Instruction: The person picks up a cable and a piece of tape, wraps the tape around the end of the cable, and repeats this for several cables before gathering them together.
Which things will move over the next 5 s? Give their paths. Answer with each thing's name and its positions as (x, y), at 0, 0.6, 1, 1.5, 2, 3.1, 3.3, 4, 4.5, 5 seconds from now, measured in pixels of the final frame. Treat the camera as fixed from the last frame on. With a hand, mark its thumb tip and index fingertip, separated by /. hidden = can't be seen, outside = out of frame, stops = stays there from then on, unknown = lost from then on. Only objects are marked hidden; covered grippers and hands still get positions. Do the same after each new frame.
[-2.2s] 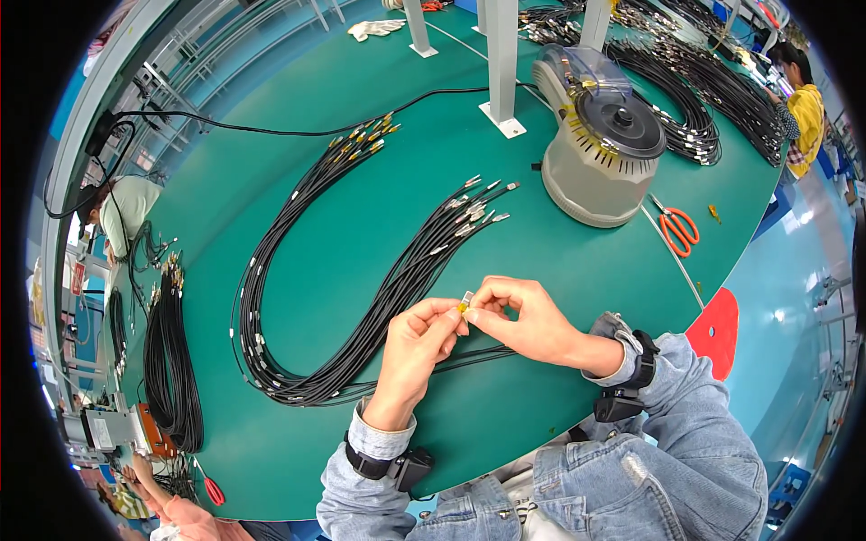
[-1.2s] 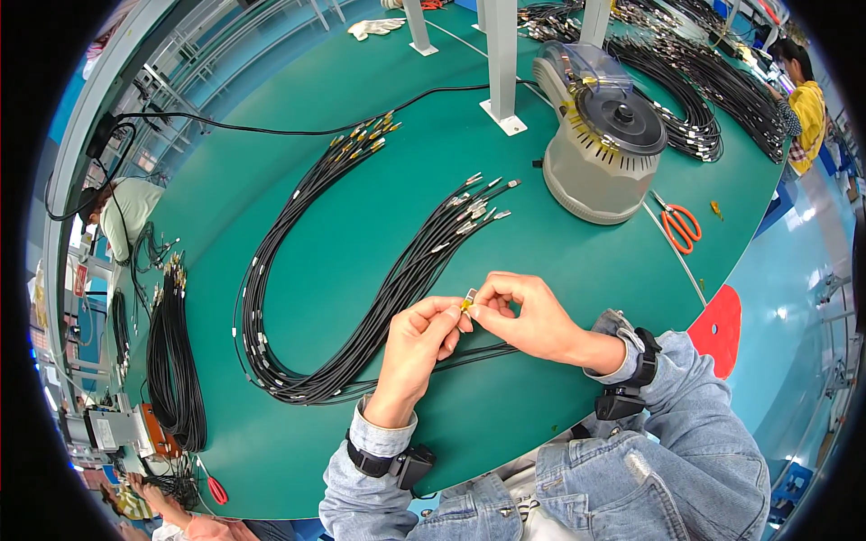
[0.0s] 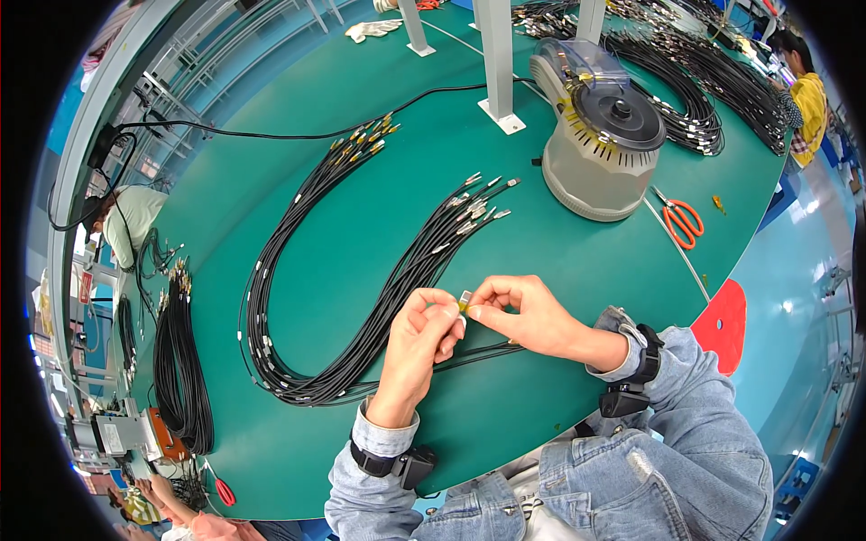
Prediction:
black cable with metal connector: (459, 312) (455, 308) (452, 304) (458, 307) (455, 307) (455, 332) (460, 323) (468, 346) (495, 342) (495, 342)
piece of yellow tape: (463, 307) (461, 305) (460, 299) (462, 301) (459, 300) (461, 324) (466, 315) (503, 329) (526, 327) (526, 327)
left hand: (455, 307)/(455, 313) (454, 313)/(452, 298) (449, 308)/(449, 302) (454, 311)/(454, 313) (451, 311)/(457, 319) (451, 322)/(459, 350) (455, 321)/(466, 338) (418, 375)/(412, 365) (439, 377)/(432, 367) (428, 300)/(422, 286)
right hand: (472, 312)/(473, 316) (471, 313)/(467, 312) (472, 310)/(468, 310) (471, 308)/(468, 309) (472, 307)/(467, 301) (470, 324)/(464, 326) (476, 313)/(467, 314) (613, 169)/(596, 173) (610, 148)/(599, 160) (615, 146)/(607, 153)

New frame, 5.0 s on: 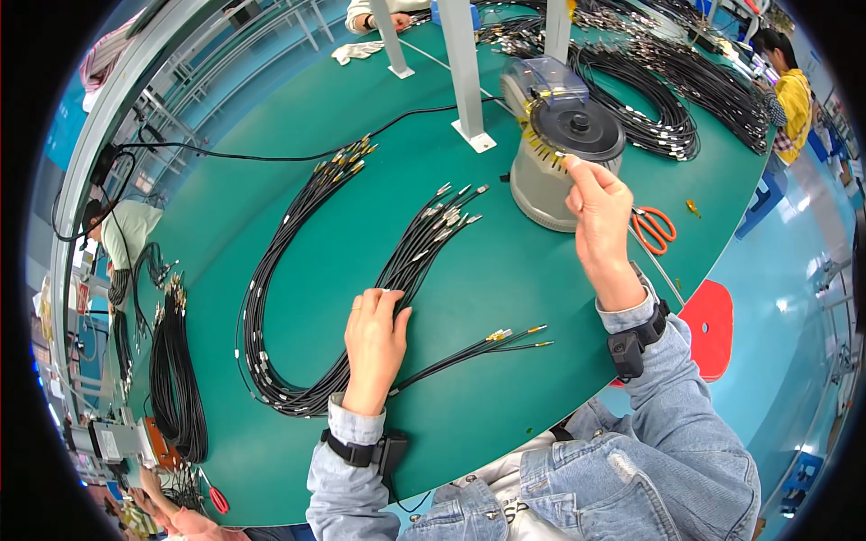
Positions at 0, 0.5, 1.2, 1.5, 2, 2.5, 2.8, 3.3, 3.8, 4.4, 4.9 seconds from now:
black cable with metal connector: hidden (400, 271) (437, 303) (441, 308) (444, 312) (446, 312) (448, 314) (445, 315) (446, 316) (442, 316) (434, 312)
piece of yellow tape: (560, 161) (526, 188) (443, 317) (444, 313) (446, 306) (448, 304) (449, 307) (446, 308) (447, 309) (444, 309) (438, 305)
left hand: (404, 313)/(398, 300) (407, 278)/(397, 268) (439, 311)/(439, 298) (443, 317)/(438, 303) (443, 319)/(441, 306) (446, 321)/(442, 306) (447, 324)/(445, 307) (440, 319)/(439, 303) (438, 319)/(441, 302) (443, 322)/(439, 307) (432, 316)/(440, 305)
right hand: (573, 160)/(566, 167) (536, 192)/(529, 197) (456, 323)/(462, 325) (456, 320)/(463, 322) (457, 316)/(465, 319) (458, 314)/(466, 319) (459, 314)/(468, 320) (458, 319)/(461, 322) (459, 320)/(459, 323) (458, 318)/(459, 322) (456, 314)/(451, 313)

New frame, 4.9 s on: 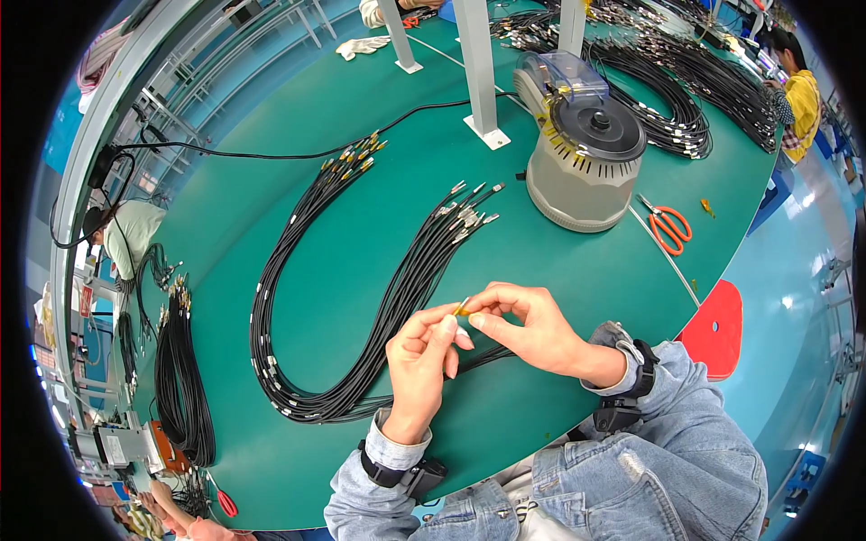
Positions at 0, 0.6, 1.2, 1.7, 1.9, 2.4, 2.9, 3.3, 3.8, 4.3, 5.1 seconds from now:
black cable with metal connector: (455, 316) (461, 319) (463, 322) (464, 329) (468, 331) (477, 324) (476, 342) (476, 342) (476, 342) hidden hidden
piece of yellow tape: (461, 311) (466, 312) (468, 315) (467, 325) (472, 327) (490, 319) (502, 333) (502, 333) (502, 333) hidden hidden
black cable with metal connector: hidden hidden hidden hidden hidden hidden hidden hidden (478, 272) (502, 249) (515, 264)
piece of yellow tape: hidden hidden hidden hidden hidden hidden (574, 157) (581, 151) (558, 183) (576, 186) (561, 204)
left hand: (450, 320)/(459, 308) (453, 321)/(463, 313) (455, 324)/(466, 332) (455, 326)/(474, 343) (460, 324)/(479, 341) (475, 328)/(471, 318) (436, 310)/(428, 299) (425, 303)/(421, 296) (458, 314)/(445, 301) (500, 272)/(491, 264) (510, 270)/(501, 262)
right hand: (475, 318)/(470, 317) (473, 322)/(469, 319) (472, 323)/(474, 326) (473, 321)/(473, 324) (477, 321)/(473, 321) (546, 224)/(532, 221) (583, 159)/(571, 168) (592, 154)/(582, 159) (567, 184)/(560, 191) (584, 188)/(576, 196) (570, 202)/(563, 213)

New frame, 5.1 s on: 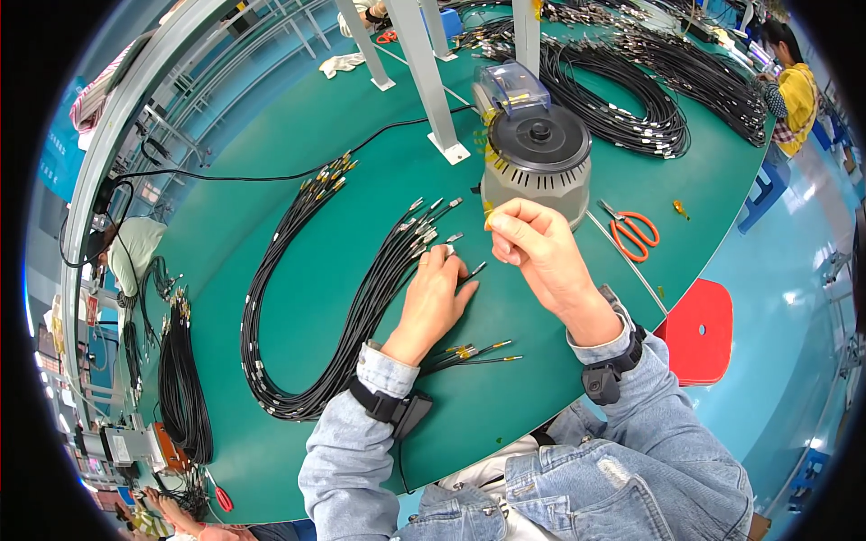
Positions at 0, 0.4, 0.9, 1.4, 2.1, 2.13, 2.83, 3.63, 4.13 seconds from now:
black cable with metal connector: (470, 276) (431, 281) (430, 306) (431, 307) (435, 312) (435, 312) (433, 314) stops
piece of yellow tape: (489, 220) (445, 274) (432, 306) (443, 276) (435, 293) stops
left hand: (465, 282)/(455, 275) (429, 286)/(439, 286) (427, 317)/(434, 301) (425, 323)/(420, 312) stops
right hand: (496, 219)/(492, 229) (456, 277)/(458, 286) (440, 313)/(450, 316) (444, 304)/(445, 282) (440, 311)/(442, 296) (441, 311)/(442, 297) (442, 309)/(442, 296) (441, 312)/(437, 299) (442, 310)/(434, 301)

